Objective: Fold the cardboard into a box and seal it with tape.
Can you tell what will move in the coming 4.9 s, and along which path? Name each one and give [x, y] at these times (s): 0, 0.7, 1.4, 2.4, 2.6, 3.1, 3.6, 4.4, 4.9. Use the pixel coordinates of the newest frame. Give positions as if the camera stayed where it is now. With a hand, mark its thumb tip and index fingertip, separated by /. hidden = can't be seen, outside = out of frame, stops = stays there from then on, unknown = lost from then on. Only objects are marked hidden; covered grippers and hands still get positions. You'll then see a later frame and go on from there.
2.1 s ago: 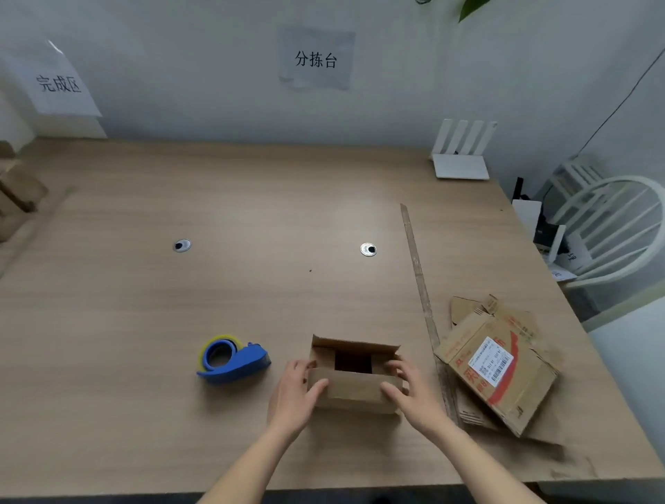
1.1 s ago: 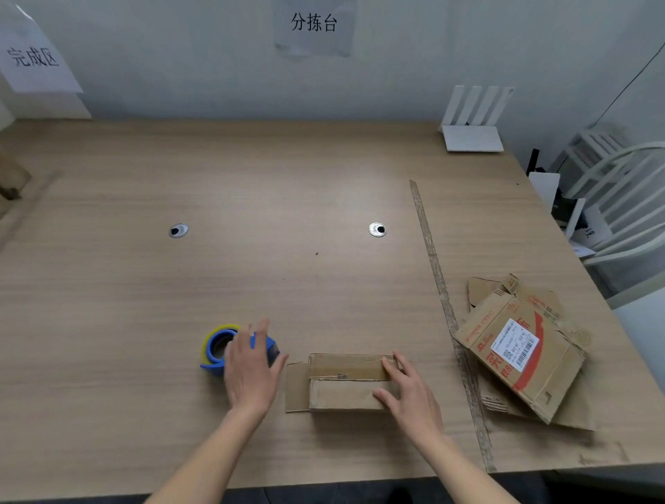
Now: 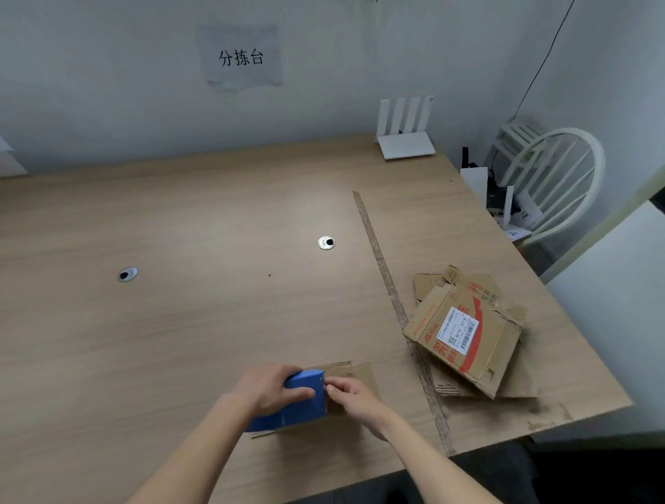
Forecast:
small plain cardboard box: [330, 393] [330, 393] [330, 393] [313, 408] [311, 410] [314, 410] [319, 399] [296, 395] [291, 404]
blue tape dispenser: [289, 405] [290, 407] [283, 407] [206, 442] [213, 455] [239, 433] [230, 413] [238, 416] [251, 420]
left hand: [313, 387]/[305, 379] [309, 395]/[309, 374] [307, 390]/[291, 386] [233, 421]/[224, 422] [240, 429]/[229, 436] [262, 409]/[241, 415] [240, 395]/[226, 386] [248, 402]/[244, 383] [268, 410]/[271, 383]
right hand: [330, 388]/[318, 381] [323, 391]/[321, 392] [374, 375]/[372, 378] [343, 382]/[354, 367] [342, 382]/[353, 366] [343, 384]/[354, 367] [356, 378]/[364, 366] [318, 381]/[328, 372] [296, 375]/[280, 388]

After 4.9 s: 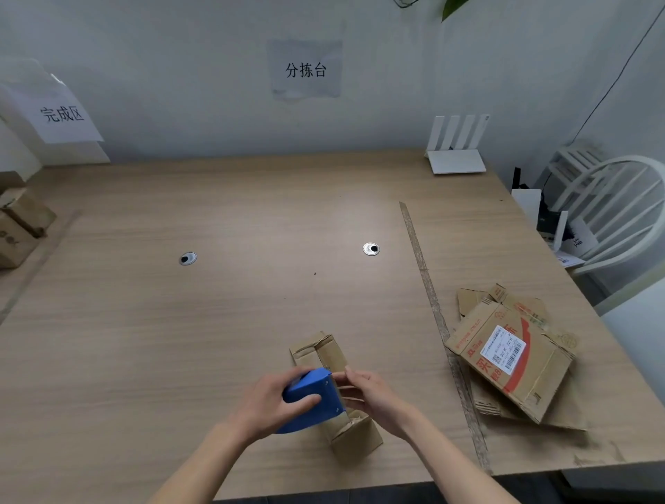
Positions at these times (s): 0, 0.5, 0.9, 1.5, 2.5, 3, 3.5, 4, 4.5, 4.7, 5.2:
small plain cardboard box: [338, 393] [338, 393] [338, 393] [338, 393] [321, 383] [315, 390] [326, 378] [346, 380] [347, 367] [348, 367] [346, 372]
blue tape dispenser: [306, 401] [307, 402] [313, 410] [282, 441] [295, 452] [292, 456] [275, 446] [253, 405] [253, 409] [253, 409] [256, 404]
left hand: [319, 396]/[322, 372] [320, 398]/[323, 372] [323, 407]/[327, 378] [301, 417]/[300, 414] [307, 430]/[303, 419] [301, 434]/[285, 432] [285, 423]/[272, 415] [270, 409]/[252, 380] [340, 397]/[322, 360] [336, 391]/[320, 359] [272, 406]/[252, 382]
right hand: [344, 369]/[327, 379] [336, 373]/[323, 379] [344, 368]/[329, 390] [385, 390]/[385, 392] [332, 408]/[346, 374] [330, 418]/[347, 373] [337, 430]/[361, 363] [396, 372]/[367, 336] [360, 383]/[362, 351] [357, 388]/[359, 353] [361, 377]/[365, 345]

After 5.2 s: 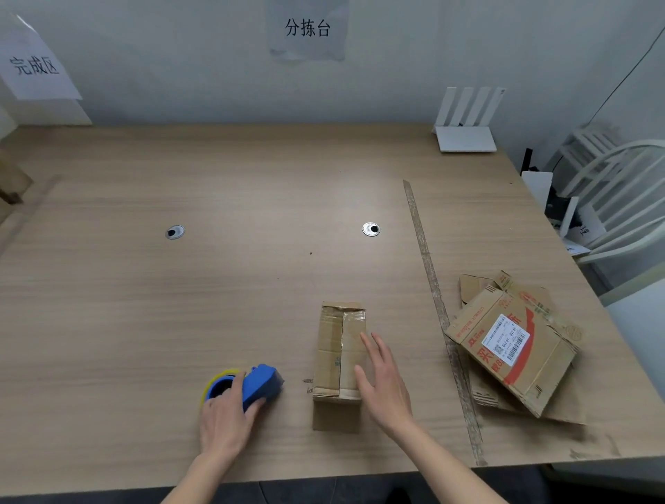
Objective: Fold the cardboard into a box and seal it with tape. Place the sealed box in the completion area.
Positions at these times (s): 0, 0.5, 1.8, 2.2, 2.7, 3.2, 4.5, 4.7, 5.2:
small plain cardboard box: [340, 355] [340, 355] [340, 355] [343, 355] [343, 349] [348, 349] [355, 154] [354, 129] [285, 147]
blue tape dispenser: [244, 389] [257, 374] [267, 391] [281, 392] [279, 397] [270, 373] hidden hidden hidden
left hand: [261, 391]/[240, 365] [261, 393]/[262, 356] [280, 384]/[280, 358] [294, 384]/[291, 360] [288, 392]/[286, 364] [277, 374]/[275, 345] [313, 162]/[293, 170] [324, 139]/[270, 132] [243, 155]/[218, 143]
right hand: [356, 365]/[362, 331] [294, 354]/[280, 358] [374, 389]/[371, 389] [348, 368]/[371, 348] [312, 391]/[363, 346] [329, 395]/[373, 343] [381, 155]/[391, 163] [399, 135]/[403, 124] [325, 142]/[355, 61]

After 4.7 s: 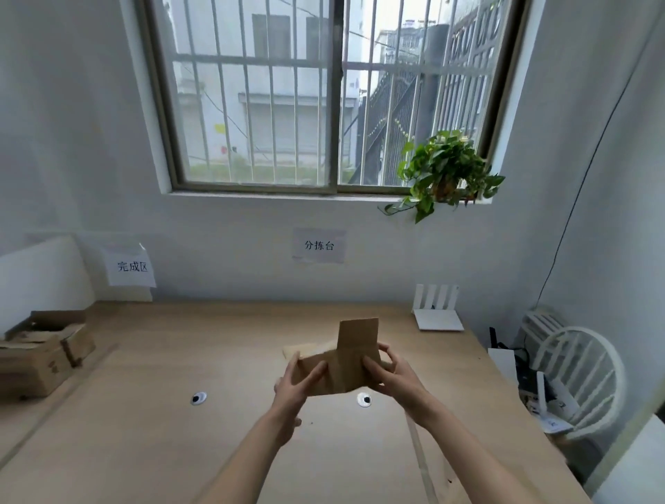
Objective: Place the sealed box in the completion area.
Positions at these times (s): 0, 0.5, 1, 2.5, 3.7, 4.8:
small plain cardboard box: [338, 364] [296, 377] [121, 436] [6, 422] [21, 399] [21, 399]
left hand: [325, 362]/[296, 348] [284, 369]/[272, 361] [89, 432]/[64, 423] outside outside/[10, 294] [524, 485]/[499, 411]
right hand: [361, 361]/[366, 349] [324, 372]/[340, 325] [125, 447]/[144, 394] outside [18, 341]/[68, 305] outside

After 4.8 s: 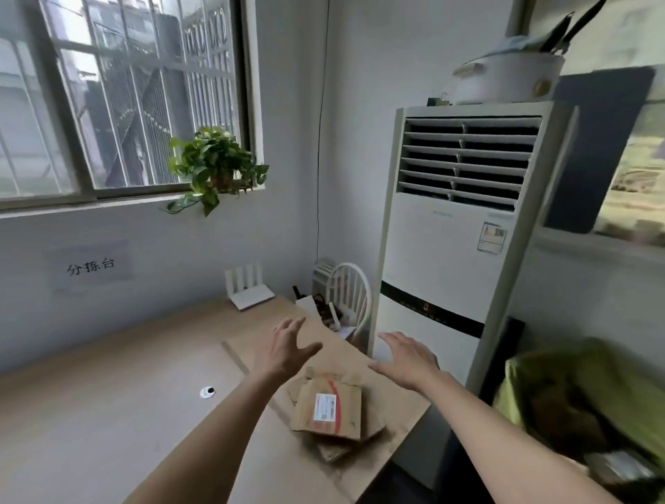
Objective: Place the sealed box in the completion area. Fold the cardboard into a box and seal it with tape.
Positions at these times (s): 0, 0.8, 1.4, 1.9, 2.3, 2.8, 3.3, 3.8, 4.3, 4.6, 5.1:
cardboard box with red stripe and barcode label: [327, 406] [331, 412] [328, 426] [312, 409] [261, 446] [260, 480] [260, 479] [260, 475] [260, 480] stops
left hand: [323, 343]/[302, 315] [317, 393]/[298, 384] [326, 412]/[292, 415] [303, 399]/[264, 387] [252, 437]/[216, 432] [223, 483]/[216, 478] [232, 491]/[218, 495] [251, 487]/[217, 488] [237, 490]/[216, 481] [245, 489]/[214, 482] [252, 483]/[225, 470]
right hand: [367, 361]/[379, 333] [338, 385]/[340, 365] [332, 391]/[328, 366] [322, 389]/[313, 364] [283, 403]/[285, 411] [285, 425]/[279, 421] [282, 449]/[275, 425] [280, 425]/[280, 427] [280, 448]/[270, 419] [278, 450]/[270, 431] [283, 455]/[277, 435]

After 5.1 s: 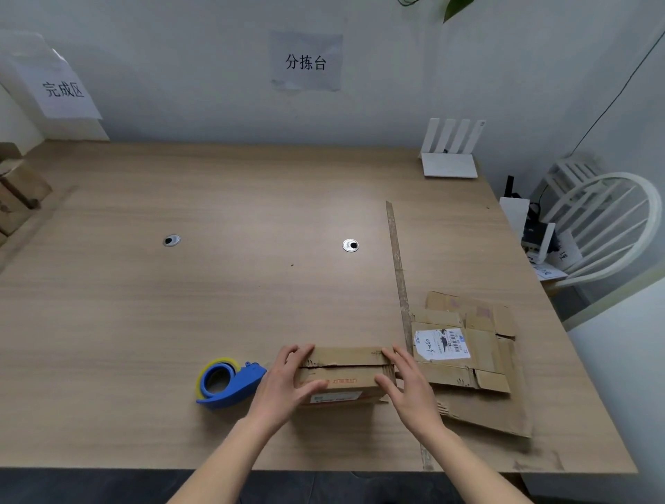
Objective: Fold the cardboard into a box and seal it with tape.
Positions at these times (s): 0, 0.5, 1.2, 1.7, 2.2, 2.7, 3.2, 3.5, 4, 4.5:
blue tape dispenser: [229, 382] [229, 382] [229, 382] [233, 381] [227, 358] [302, 345] [299, 340] [302, 339] [307, 342] [336, 345]
cardboard box with red stripe and barcode label: [343, 375] [339, 352] [341, 364] [321, 360] [316, 367] [342, 361] [352, 353] stops
left hand: [326, 379]/[312, 342] [319, 358]/[303, 321] [322, 362]/[306, 325] [256, 390]/[238, 353] [236, 346]/[234, 331] [334, 325]/[319, 327] [336, 320]/[321, 316] [336, 318]/[325, 306] [339, 323]/[322, 317] [371, 328]/[343, 326]
right hand: [376, 374]/[382, 347] [367, 357]/[378, 325] [363, 365]/[376, 335] [347, 359]/[363, 328] [343, 363]/[360, 331] [357, 346]/[358, 330] [351, 333]/[336, 330] [334, 333]/[328, 333] [353, 334]/[352, 337] [391, 343]/[390, 341]

